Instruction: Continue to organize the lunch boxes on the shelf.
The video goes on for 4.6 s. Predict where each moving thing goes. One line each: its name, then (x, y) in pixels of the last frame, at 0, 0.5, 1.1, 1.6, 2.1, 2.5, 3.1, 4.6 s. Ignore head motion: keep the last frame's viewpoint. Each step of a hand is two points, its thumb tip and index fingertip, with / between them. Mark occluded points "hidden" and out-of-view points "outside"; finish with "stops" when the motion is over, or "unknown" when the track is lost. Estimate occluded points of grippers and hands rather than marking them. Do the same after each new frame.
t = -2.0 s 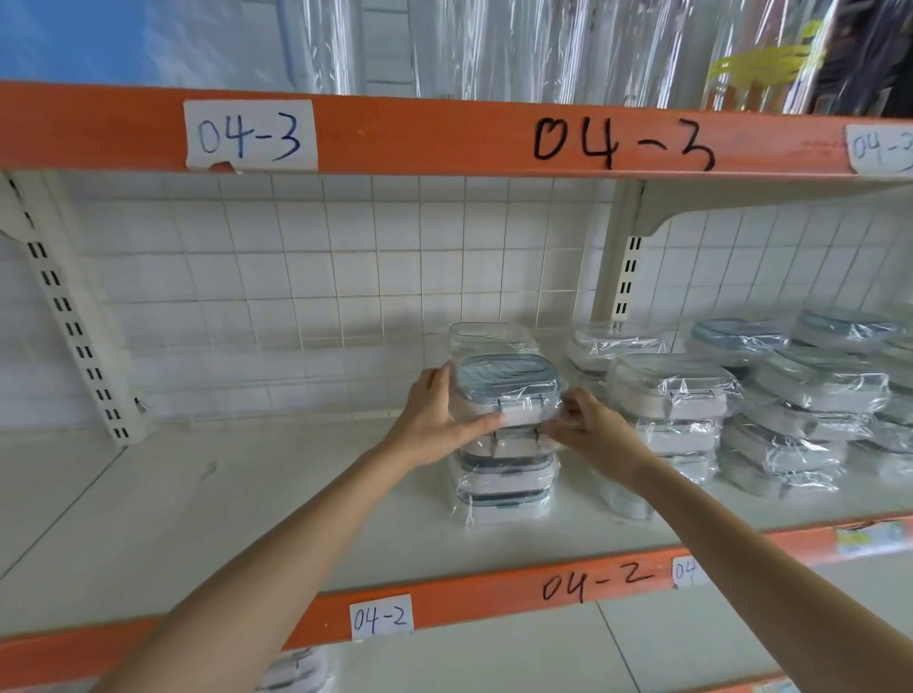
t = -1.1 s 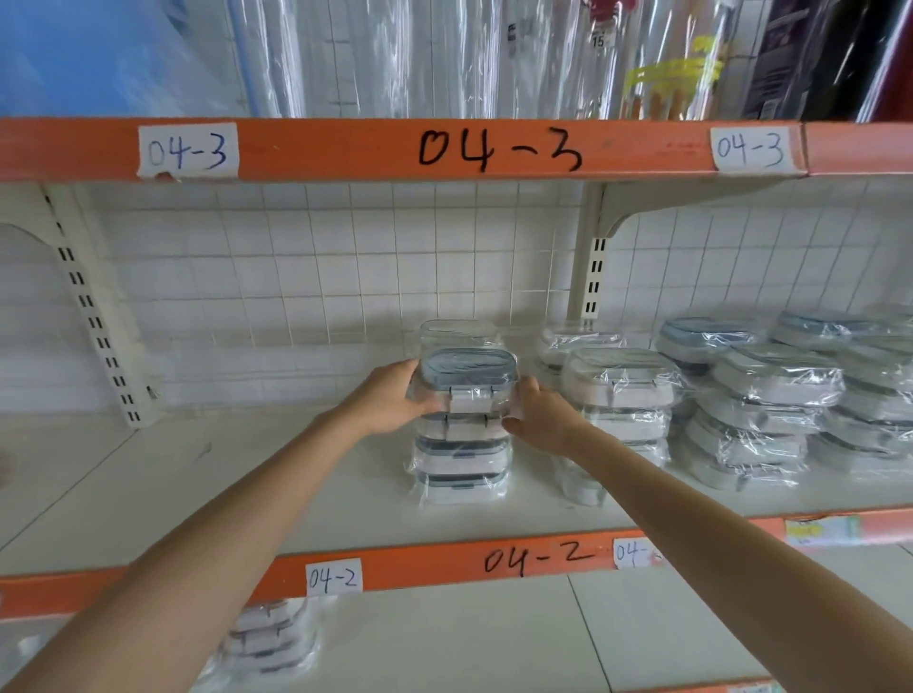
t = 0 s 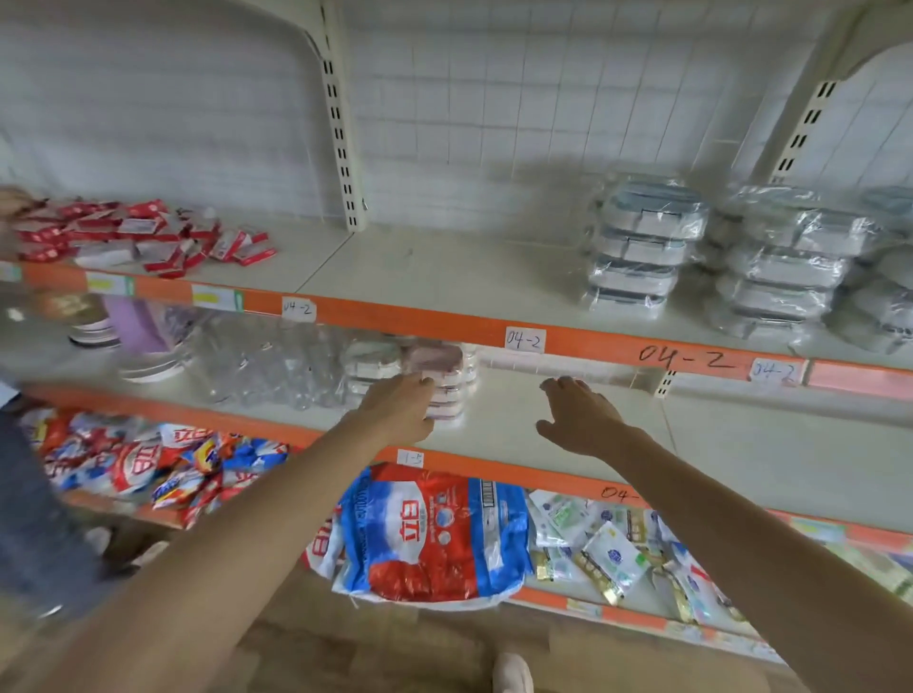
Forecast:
pink-lidded lunch box: (439, 361) (439, 361) (433, 367) (490, 391) (501, 417) (492, 456) (471, 365) (484, 279)
pink-lidded lunch box: (448, 380) (448, 380) (448, 380) (443, 386) (454, 396) (439, 446) (389, 347) (487, 249)
left hand: (429, 412)/(429, 386) (404, 434)/(398, 414) (419, 390)/(411, 369) (452, 400)/(433, 355) (453, 425)/(437, 375) (435, 479)/(420, 429) (391, 392)/(365, 310) (470, 269)/(456, 241)
right hand: (538, 418)/(545, 386) (471, 444)/(479, 410) (428, 385)/(447, 342) (486, 408)/(513, 384) (493, 437)/(526, 414) (486, 485)/(516, 445) (474, 404)/(494, 336) (486, 298)/(516, 253)

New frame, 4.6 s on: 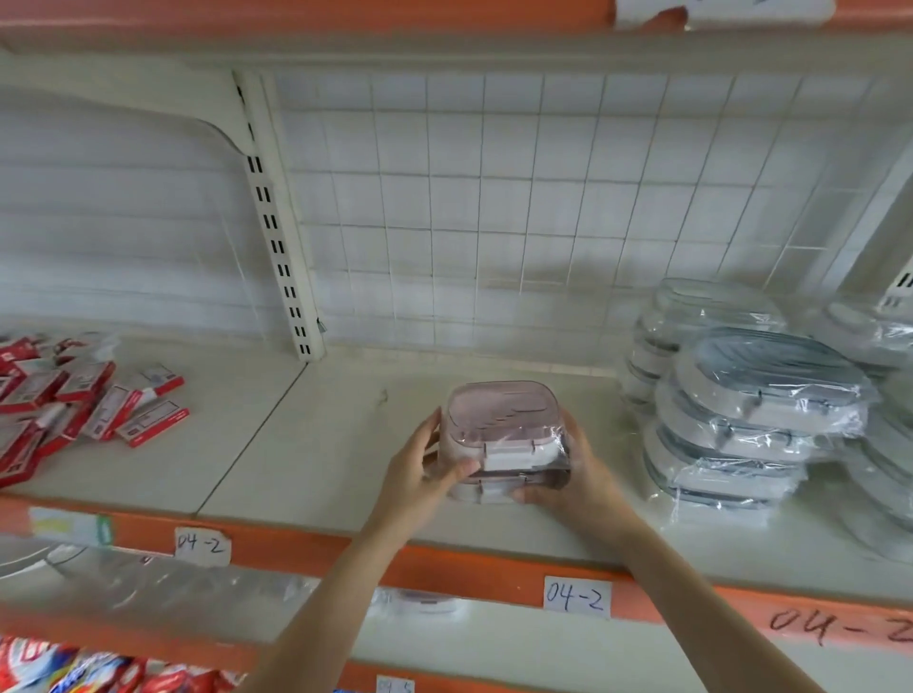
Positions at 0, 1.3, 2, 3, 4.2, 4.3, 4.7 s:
pink-lidded lunch box: (502, 481) (542, 393) (536, 398) stops
pink-lidded lunch box: (502, 426) (547, 357) (547, 368) stops
pink-lidded lunch box: (428, 568) (428, 568) (428, 568) (428, 568) (423, 564) (428, 569) (499, 623)
pink-lidded lunch box: (431, 599) (431, 599) (431, 599) (431, 599) (431, 599) (431, 599) (436, 581)
left hand: (479, 463)/(453, 406) (540, 401)/(488, 331) (503, 394)/(482, 359) (365, 588)/(357, 563) (407, 634)/(401, 589) (405, 629)/(400, 587) (449, 645)/(434, 555)
right hand: (506, 502)/(540, 409) (543, 475)/(579, 450) (545, 473)/(577, 457) (456, 610)/(454, 568) (425, 611)/(442, 546) (424, 612)/(451, 551) (487, 672)/(523, 617)

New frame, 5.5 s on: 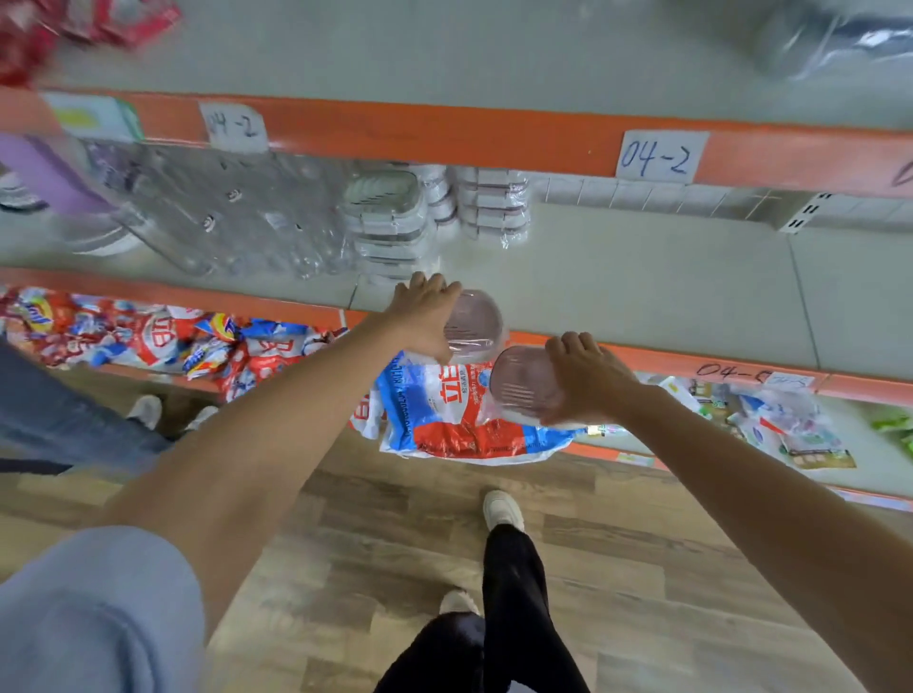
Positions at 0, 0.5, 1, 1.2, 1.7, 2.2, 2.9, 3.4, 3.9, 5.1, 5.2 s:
pink-lidded lunch box: (525, 381) (546, 226) outside outside outside outside stops
pink-lidded lunch box: (468, 324) (412, 183) outside outside outside outside outside stops
left hand: (444, 361)/(456, 288) (386, 254)/(387, 112) outside outside outside outside outside (384, 40)/(368, 23) (310, 276)/(305, 257) (485, 232)/(473, 202) (481, 225)/(468, 193)
right hand: (537, 417)/(547, 352) (583, 289)/(576, 164) outside outside outside outside outside (506, 44)/(500, 17) (420, 262)/(418, 232) (499, 191)/(533, 130) (492, 183)/(524, 118)

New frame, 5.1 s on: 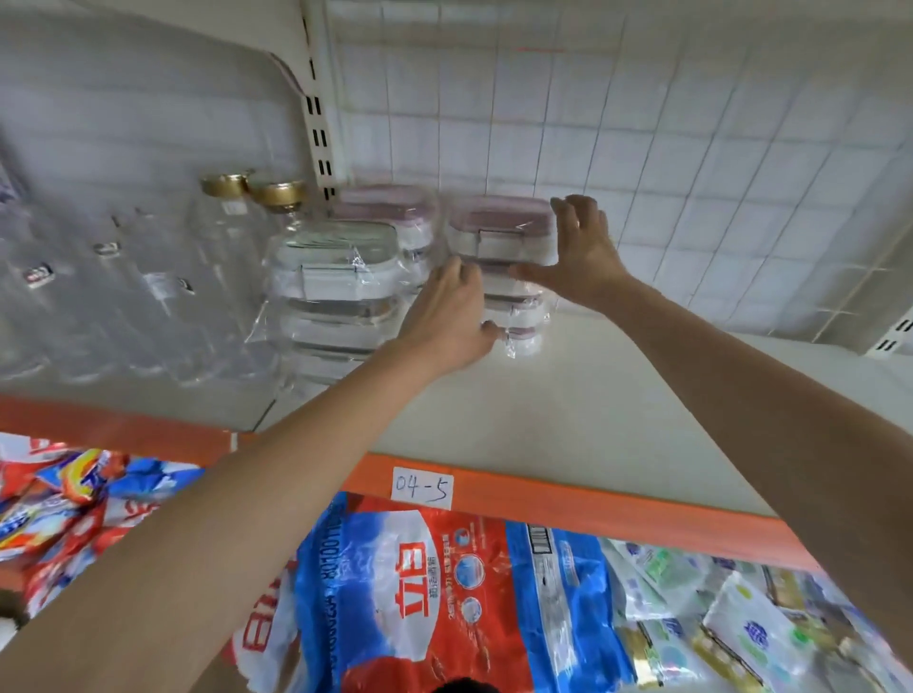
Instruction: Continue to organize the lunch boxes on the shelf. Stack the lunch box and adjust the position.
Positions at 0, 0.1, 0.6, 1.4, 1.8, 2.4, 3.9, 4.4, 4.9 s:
pink-lidded lunch box: (501, 229) (497, 227) (561, 246) (603, 375) (569, 425) (721, 114) outside outside outside
pink-lidded lunch box: (506, 279) (506, 279) (497, 275) (532, 371) (488, 430) hidden outside outside outside
left hand: (491, 316)/(473, 276) (484, 307)/(467, 264) (534, 281)/(478, 216) (527, 425)/(500, 341) (488, 498)/(444, 390) unknown
right hand: (510, 266)/(554, 197) (499, 258)/(540, 188) (545, 275)/(606, 222) (573, 411)/(636, 355) (555, 456)/(613, 394) unknown

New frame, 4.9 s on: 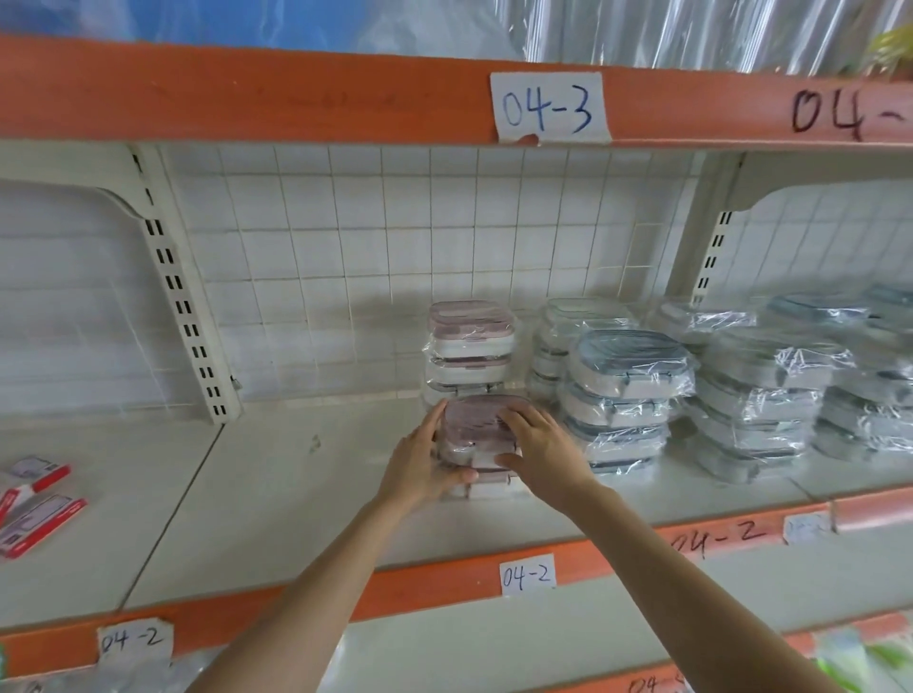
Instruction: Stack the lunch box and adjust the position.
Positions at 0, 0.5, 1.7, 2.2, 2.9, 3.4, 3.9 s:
pink-lidded lunch box: (485, 430) (476, 429) (496, 451) stops
pink-lidded lunch box: (392, 553) (392, 553) (392, 553) (392, 553) (387, 553) (494, 591) (495, 661)
pink-lidded lunch box: (400, 578) (400, 578) (400, 578) (400, 578) (400, 578) (420, 573) (434, 664)
left hand: (482, 478)/(449, 396) (457, 462)/(441, 404) outside/(301, 659) outside (391, 615)/(374, 586) (439, 595)/(403, 550) outside/(415, 642)
right hand: (494, 452)/(496, 404) (479, 451)/(483, 404) outside/(373, 668) outside/(430, 674) (389, 585)/(400, 526) (489, 627)/(512, 575) outside/(519, 634)

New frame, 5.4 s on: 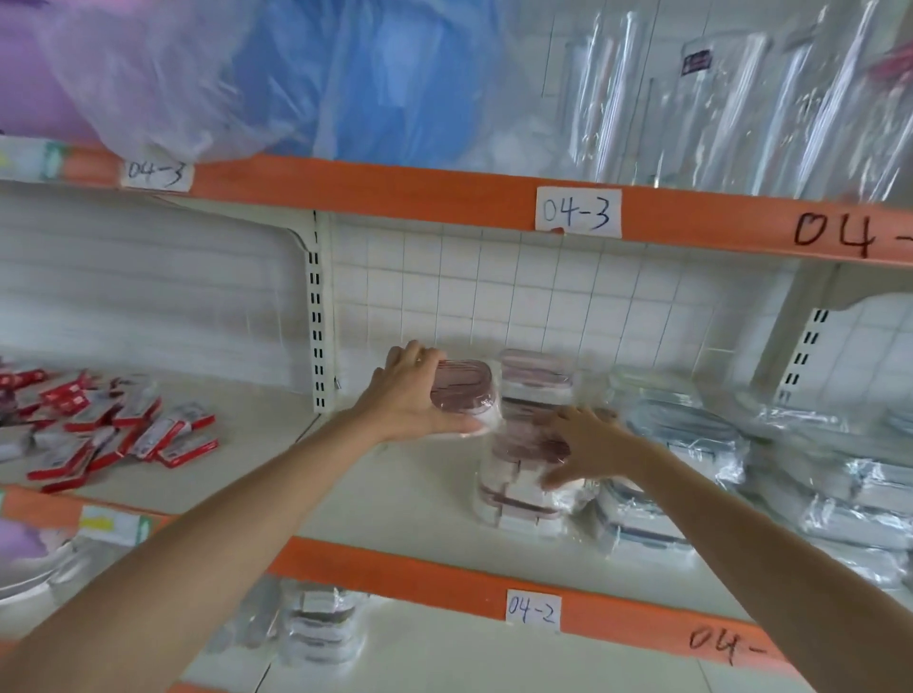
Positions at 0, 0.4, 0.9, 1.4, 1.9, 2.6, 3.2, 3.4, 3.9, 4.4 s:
pink-lidded lunch box: (534, 434) (531, 457) (527, 461) (531, 457) (533, 458) (539, 453) (539, 453) (539, 453) hidden hidden
pink-lidded lunch box: (459, 394) (539, 396) (532, 417) (540, 412) (539, 412) (550, 413) (550, 413) (550, 413) hidden hidden
left hand: (482, 428)/(448, 362) (562, 432)/(521, 386) (515, 474)/(517, 410) (516, 472)/(506, 421) (514, 472)/(498, 427) (348, 527)/(342, 499) outside/(258, 686) outside (290, 650)/(274, 612) (312, 637)/(293, 601)
right hand: (534, 482)/(539, 415) (571, 444)/(580, 360) (535, 448)/(569, 394) (548, 435)/(557, 383) (547, 432)/(552, 386) (447, 526)/(435, 494) outside outside/(360, 683) (320, 622)/(350, 552) (319, 607)/(350, 554)

